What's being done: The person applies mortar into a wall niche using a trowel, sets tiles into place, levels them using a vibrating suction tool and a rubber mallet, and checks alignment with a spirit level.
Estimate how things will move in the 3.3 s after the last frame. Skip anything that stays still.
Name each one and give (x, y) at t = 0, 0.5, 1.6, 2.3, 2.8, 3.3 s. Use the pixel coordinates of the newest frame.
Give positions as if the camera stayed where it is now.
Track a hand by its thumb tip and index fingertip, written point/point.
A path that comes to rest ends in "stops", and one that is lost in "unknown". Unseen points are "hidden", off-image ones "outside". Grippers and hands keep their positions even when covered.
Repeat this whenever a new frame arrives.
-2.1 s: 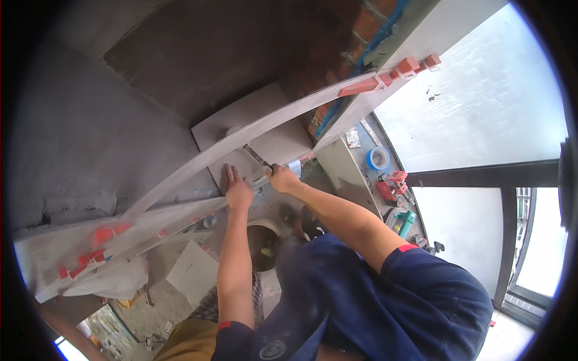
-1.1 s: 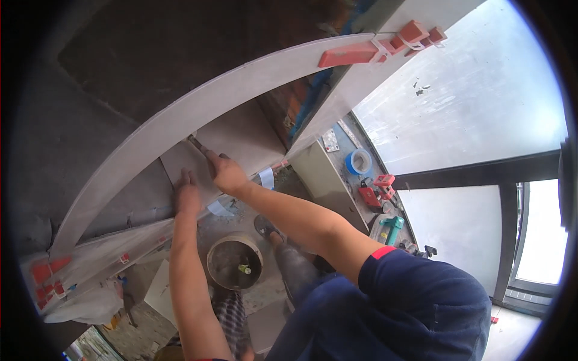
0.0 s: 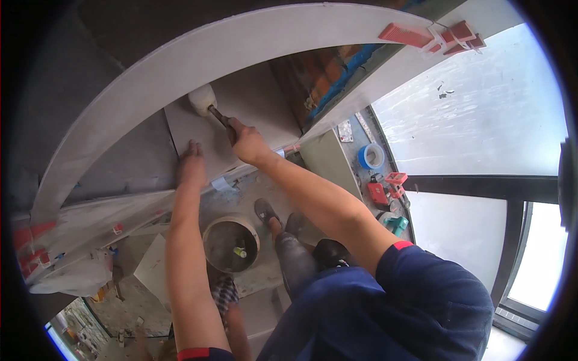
white-headed rubber mallet: (216, 113) (231, 110) (221, 125) (264, 128) (262, 134) (263, 133)
left hand: (200, 175)/(197, 144) (197, 166)/(197, 143) (199, 179)/(194, 147) (220, 151)/(202, 125) (231, 154)/(205, 123) (210, 164)/(196, 136)
right hand: (234, 133)/(231, 124) (246, 130)/(246, 125) (236, 148)/(233, 135) (277, 151)/(274, 144) (270, 162)/(269, 149) (274, 160)/(269, 147)

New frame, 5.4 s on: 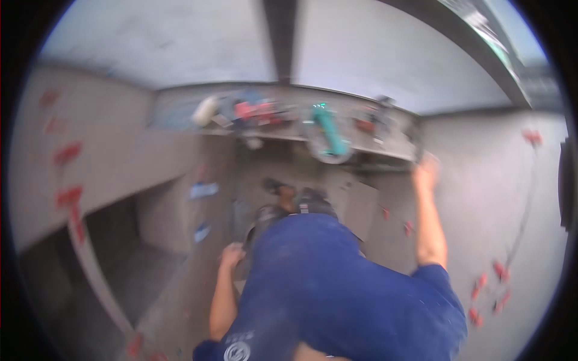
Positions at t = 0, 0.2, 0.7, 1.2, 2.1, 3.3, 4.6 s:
long metal spirit level: (384, 167) (386, 168) (368, 186) (354, 239) (245, 197) (242, 197) (233, 277)
left hand: (243, 253)/(244, 250) (268, 232)/(266, 232) (281, 240)/(280, 240) (238, 213)/(250, 215) (164, 180)/(163, 179) (167, 181)/(159, 177) (214, 316)/(194, 307)
right hand: (407, 164)/(414, 156) (425, 168)/(432, 154) (387, 188)/(387, 186) (466, 266)/(466, 257) (330, 210)/(324, 203) (319, 214)/(319, 196) (255, 151)/(257, 134)

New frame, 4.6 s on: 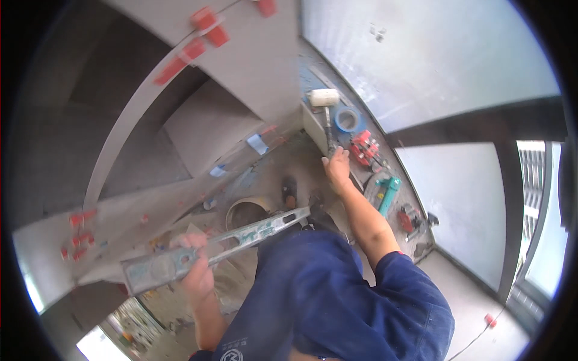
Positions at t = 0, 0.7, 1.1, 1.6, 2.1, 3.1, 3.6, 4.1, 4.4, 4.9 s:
white-headed rubber mallet: (327, 118) (330, 129) (270, 163) (209, 118) (205, 112) (227, 98) (228, 105) (213, 131) (209, 138) (207, 143)
long metal spirit level: (237, 241) (212, 300) (230, 249) (229, 256) (239, 272) (230, 269) (236, 259) (238, 262) (238, 268) (235, 271)
left hand: (203, 266)/(188, 241) (227, 292)/(224, 290) (245, 266)/(242, 263) (243, 268)/(240, 265) (249, 274)/(249, 274) (245, 274)/(247, 274) (249, 267)/(246, 265) (249, 268)/(248, 266) (255, 272)/(252, 270) (250, 272)/(250, 272)
right hand: (324, 159)/(338, 151) (331, 156)/(341, 154) (289, 182)/(297, 185) (220, 129)/(230, 128) (214, 125)/(226, 126) (235, 118)/(244, 117) (238, 119)/(249, 126) (229, 144)/(241, 145) (225, 150)/(237, 150) (225, 156)/(238, 157)

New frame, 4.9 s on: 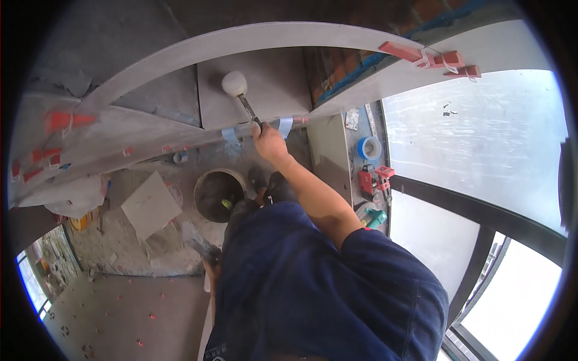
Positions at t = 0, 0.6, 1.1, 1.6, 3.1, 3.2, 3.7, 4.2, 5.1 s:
white-headed rubber mallet: (244, 101) (228, 90) (229, 80) (226, 80) (233, 105) (236, 109) (251, 89) (272, 131) (354, 138)
long metal spirit level: (201, 245) (211, 242) (210, 249) (207, 245) (206, 230) (207, 230) (207, 226) (209, 220) (209, 218)
left hand: (217, 251)/(217, 251) (224, 252)/(222, 249) (224, 256)/(223, 254) (222, 254)/(220, 252) (221, 244)/(219, 241) (220, 244)/(218, 241) (220, 240)/(218, 239) (221, 235)/(218, 233) (233, 207)/(231, 203)
right hand: (255, 124)/(262, 131) (241, 110)/(249, 117) (236, 92)/(244, 100) (234, 93)/(243, 100) (248, 124)/(260, 129) (248, 127)/(260, 132) (257, 117)/(266, 117) (283, 154)/(286, 161) (330, 168)/(341, 158)

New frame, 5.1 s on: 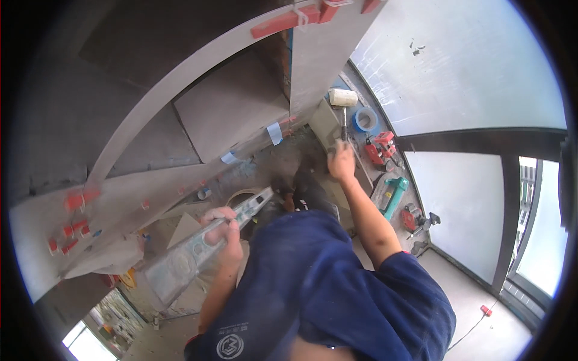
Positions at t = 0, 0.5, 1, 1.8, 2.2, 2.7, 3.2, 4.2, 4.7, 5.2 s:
long metal spirit level: (215, 238) (266, 173) (297, 140) (298, 143) (297, 142) (296, 138) (285, 124) (386, 256) (384, 261) (377, 254)
left hand: (234, 223)/(230, 220) (270, 160)/(267, 160) (265, 96)/(265, 102) (260, 96)/(258, 95) (259, 95)/(257, 95) (260, 95)/(258, 96) (262, 90)/(256, 93) (320, 223)/(317, 215) (264, 220)/(258, 220) (277, 229)/(270, 228)
right hand: (332, 154)/(339, 141) (326, 214)/(330, 200) (315, 186)/(321, 183) (317, 190)/(327, 184) (317, 185)/(327, 180) (309, 179)/(319, 177) (289, 156)/(301, 152) (378, 252)/(388, 252) (390, 257)/(390, 263) (399, 259)/(394, 258)

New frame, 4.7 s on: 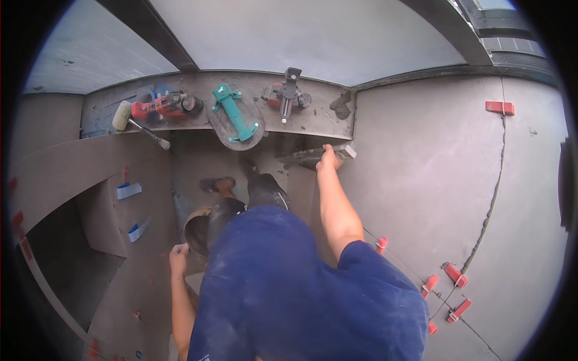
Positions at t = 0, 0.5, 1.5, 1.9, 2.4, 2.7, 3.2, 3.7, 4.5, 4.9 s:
white-headed rubber mallet: (139, 126) (139, 126) (137, 122) (135, 120) (102, 219) (91, 221) (84, 216) (85, 206) stops
long metal spirit level: (321, 156) (321, 150) (230, 196) stops
left hand: (188, 246)/(188, 248) (195, 244)/(196, 246) (129, 235)/(108, 234) (132, 233)/(110, 229) (130, 232)/(109, 229) (129, 224)/(110, 224) (118, 226)/(110, 226) (123, 230)/(108, 228) (127, 236)/(110, 234) (129, 236)/(108, 234)
right hand: (325, 146)/(336, 149) (349, 131)/(346, 133) (169, 136)/(170, 117) (163, 126)/(166, 116) (123, 211)/(113, 204) (105, 215)/(96, 215) (96, 212)/(94, 207) (96, 202)/(94, 199) (98, 203)/(94, 198) (96, 199)/(94, 193)

